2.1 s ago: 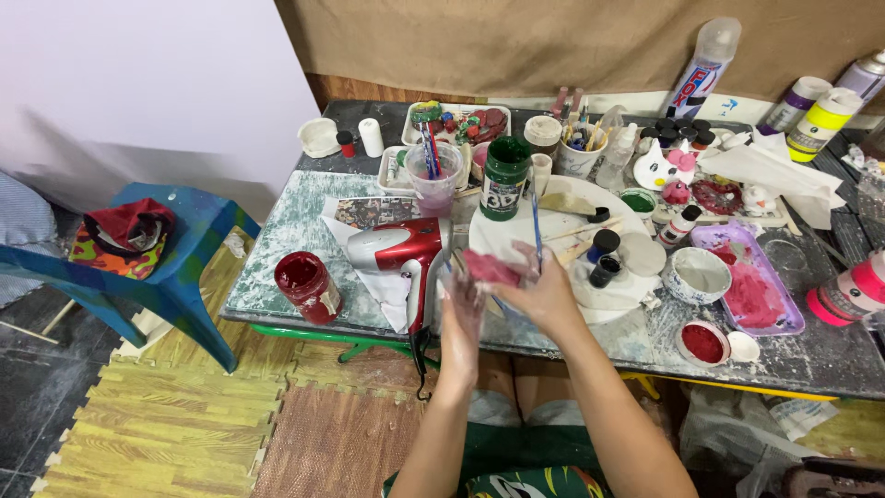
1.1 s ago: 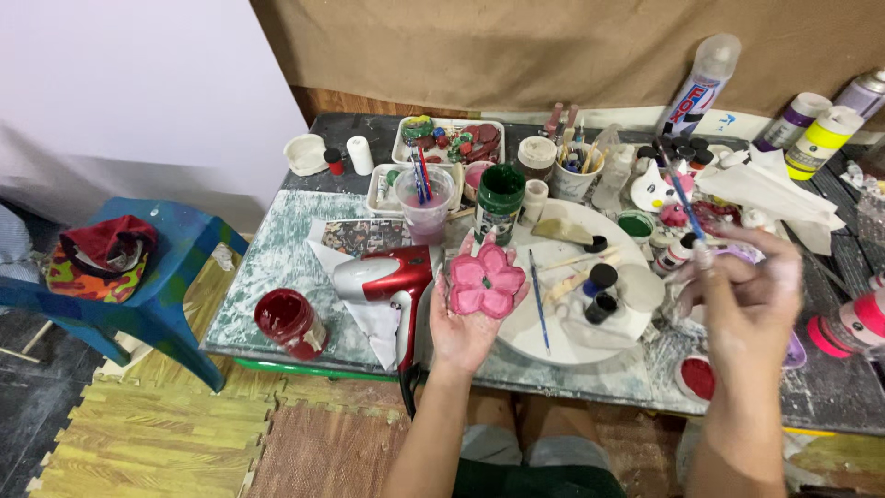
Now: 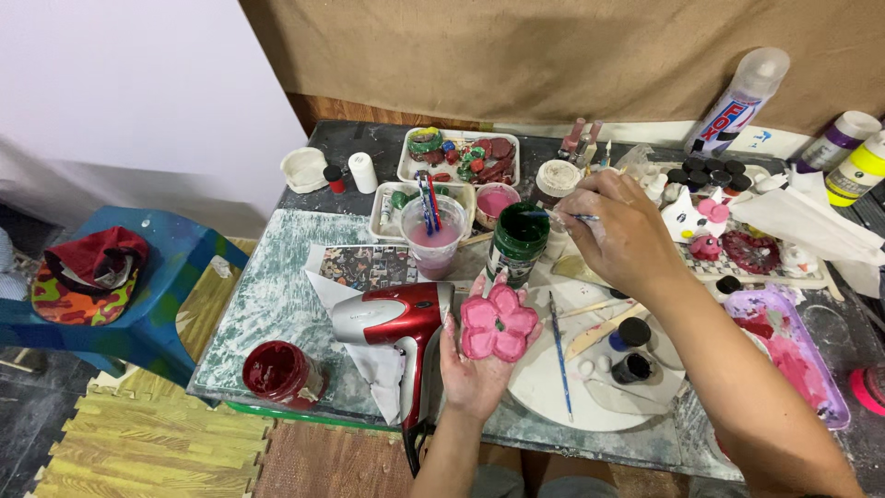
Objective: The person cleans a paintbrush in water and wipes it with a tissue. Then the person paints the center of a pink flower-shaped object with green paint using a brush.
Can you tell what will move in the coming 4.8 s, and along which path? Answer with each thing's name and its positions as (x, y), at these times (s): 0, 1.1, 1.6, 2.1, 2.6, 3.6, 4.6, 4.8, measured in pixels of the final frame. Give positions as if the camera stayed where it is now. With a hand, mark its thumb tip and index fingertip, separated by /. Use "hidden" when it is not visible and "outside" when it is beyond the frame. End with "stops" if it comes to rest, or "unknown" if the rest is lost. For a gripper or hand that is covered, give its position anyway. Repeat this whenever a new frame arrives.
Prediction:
pink flower-shaped object: (498, 325) (509, 327) (508, 326) (525, 323) (524, 325) (518, 324) stops
blue-handled paintbrush: (564, 214) (576, 224) (560, 232) (649, 225) (626, 248) (700, 257) (768, 260) (809, 280)
left hand: (445, 315)/(482, 277) (458, 316)/(494, 279) (459, 315)/(494, 280) (473, 312)/(513, 273) (476, 315)/(510, 278) (471, 313)/(506, 276) stops
right hand: (561, 220)/(564, 208) (588, 222)/(602, 217) (553, 244)/(565, 236) (685, 211)/(670, 221) (654, 248)/(643, 247) (691, 261)/(697, 253) (802, 248)/(788, 255) (827, 275)/(810, 281)

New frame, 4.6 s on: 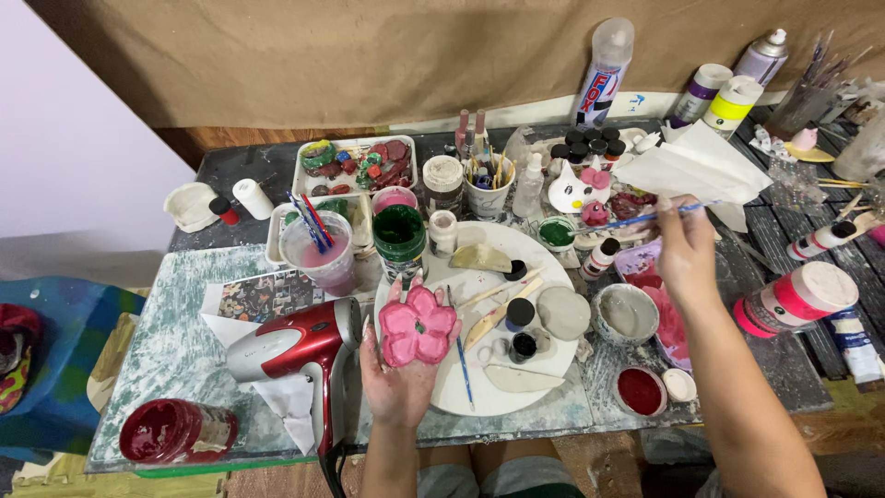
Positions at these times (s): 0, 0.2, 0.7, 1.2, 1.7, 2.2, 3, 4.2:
pink flower-shaped object: (418, 328) (415, 327) (407, 328) (404, 328) (408, 329) (428, 335) (508, 323) (520, 328)
blue-handled paintbrush: (639, 219) (668, 232) (599, 226) (581, 221) (703, 315) (617, 383) (719, 382) (616, 403)
left hand: (367, 326)/(399, 283) (363, 328)/(395, 283) (357, 331)/(385, 284) (355, 331)/(382, 285) (359, 334)/(385, 288) (379, 338)/(405, 288) (444, 309)/(490, 262) (462, 313)/(514, 268)
right hand: (662, 204)/(653, 212) (680, 225)/(669, 232) (595, 226)/(604, 224) (576, 230)/(577, 226) (693, 309)/(693, 312) (626, 392)/(628, 379) (735, 393)/(723, 398) (612, 397)/(620, 390)

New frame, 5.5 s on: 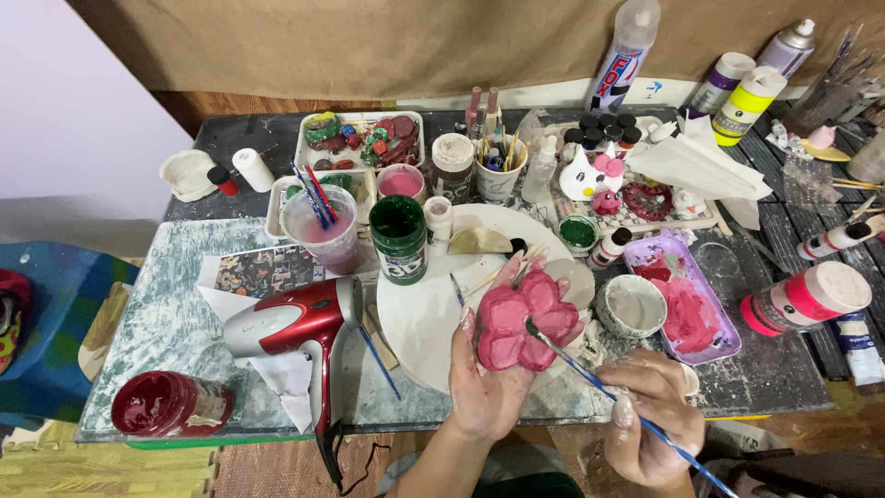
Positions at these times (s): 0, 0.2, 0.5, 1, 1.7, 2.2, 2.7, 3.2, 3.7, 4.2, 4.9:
pink flower-shaped object: (526, 322) (526, 323) (526, 323) (524, 323) (523, 323) (524, 323) (519, 323) (466, 307) (443, 305) (448, 309) (478, 324)
blue-handled paintbrush: (626, 407) (627, 407) (629, 406) (634, 407) (631, 406) (627, 407) (686, 410) (721, 360) (608, 232) (610, 207) (598, 404)
left hand: (465, 307)/(520, 258) (467, 305)/(521, 259) (467, 306)/(521, 260) (514, 337)/(513, 267) (466, 311)/(515, 264) (469, 314)/(515, 266) (513, 342)/(504, 279) (418, 313)/(447, 266) (397, 313)/(424, 263) (396, 311)/(427, 261) (435, 342)/(471, 275)
right hand: (618, 396)/(632, 392) (619, 395)/(635, 391) (618, 392)/(633, 388) (622, 392)/(640, 390) (619, 390)/(630, 392) (613, 393)/(629, 392) (671, 389)/(690, 390) (706, 339)/(709, 349) (598, 234)/(605, 228) (598, 207)/(597, 202) (581, 391)/(605, 387)

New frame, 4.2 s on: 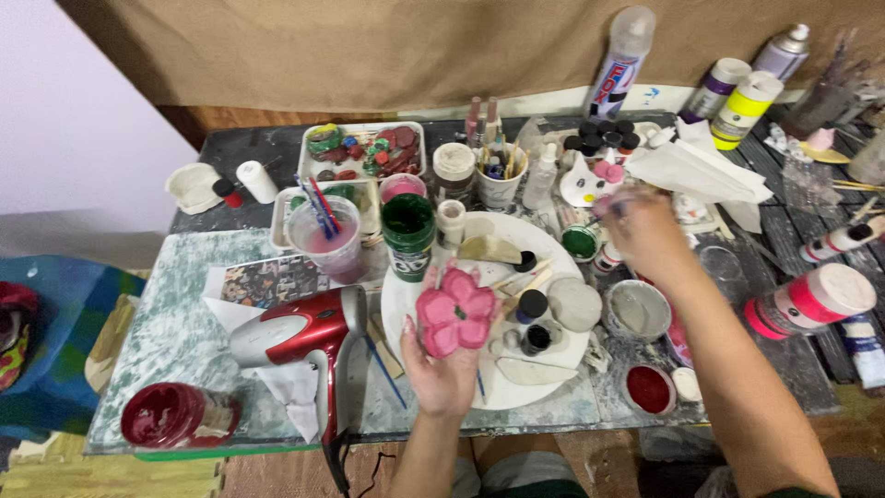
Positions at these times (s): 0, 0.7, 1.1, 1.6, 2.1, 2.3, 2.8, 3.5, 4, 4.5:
pink flower-shaped object: (456, 314) (488, 328) stops
blue-handled paintbrush: (613, 212) (608, 406) (597, 408) stops
left hand: (405, 317)/(435, 267) (447, 346)/(479, 280) (452, 357)/(476, 283) stops
right hand: (601, 212)/(600, 207) (591, 393)/(615, 388) (581, 395)/(603, 388) (577, 394)/(600, 389) (578, 395)/(597, 391) (578, 390)/(597, 386) (584, 393)/(604, 391) (580, 394)/(600, 389) (580, 395)/(599, 391) (576, 397)/(594, 393)

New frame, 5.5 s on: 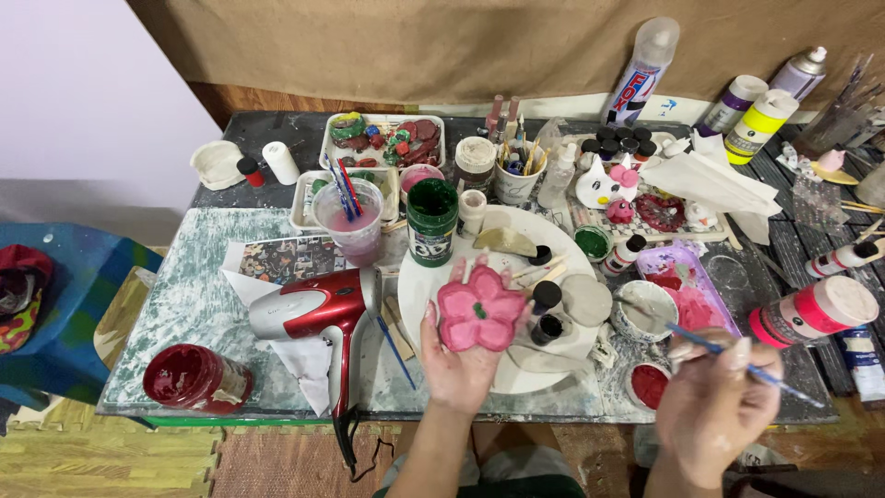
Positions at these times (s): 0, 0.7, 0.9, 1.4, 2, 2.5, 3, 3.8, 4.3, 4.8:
pink flower-shaped object: (480, 310) (417, 305) (416, 303) (430, 312) (448, 321) (450, 319) (451, 315) (499, 362) (544, 432) (541, 445)
blue-handled paintbrush: (716, 349) (672, 324) (664, 322) (678, 330) (483, 194) (545, 164) (524, 209) (706, 431) outside outside
small crumpled tissue: (687, 351) hidden hidden hidden hidden hidden hidden (673, 433) outside outside
left hand: (427, 301)/(462, 260) (378, 312)/(390, 267) (378, 310)/(390, 267) (391, 316)/(408, 272) (409, 323)/(426, 279) (409, 320)/(430, 277) (412, 316)/(433, 275) (441, 349)/(482, 294) (478, 413)/(531, 348) (469, 428)/(527, 360)
right hand: (737, 355)/(721, 369) (683, 328)/(685, 340) (690, 331)/(690, 343) (712, 333)/(702, 351) (474, 205)/(482, 194) (540, 154)/(550, 158) (529, 216)/(535, 209) (722, 451)/(711, 436) outside outside

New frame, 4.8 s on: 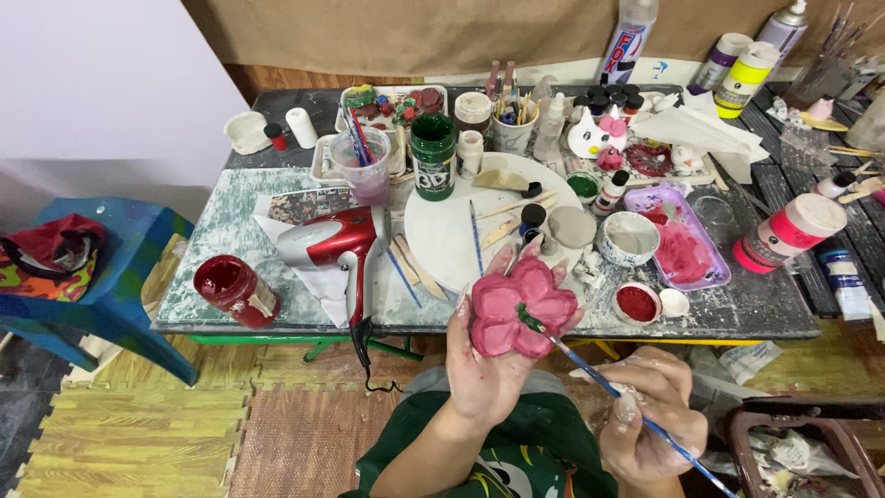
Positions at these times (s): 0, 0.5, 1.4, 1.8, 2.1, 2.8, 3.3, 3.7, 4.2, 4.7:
pink flower-shaped object: (523, 308) (522, 309) (521, 311) (520, 311) (520, 311) (521, 311) (522, 314) (529, 323) stops
blue-handled paintbrush: (622, 401) (629, 403) (631, 405) (625, 405) (623, 407) (625, 406) (713, 387) (681, 320) (674, 312) (677, 321)
small crumpled tissue: (588, 373) (593, 380) (595, 380) (588, 381) (584, 381) (589, 377) (664, 374) (672, 306) (651, 291) (648, 301)
right hand: (622, 391)/(640, 392) (630, 399)/(632, 404) (629, 393)/(626, 400) (624, 397)/(636, 407) (618, 398)/(635, 396) (625, 396)/(646, 395) (692, 372)/(744, 363) (658, 324)/(695, 297) (639, 321)/(664, 292) (635, 329)/(660, 302)

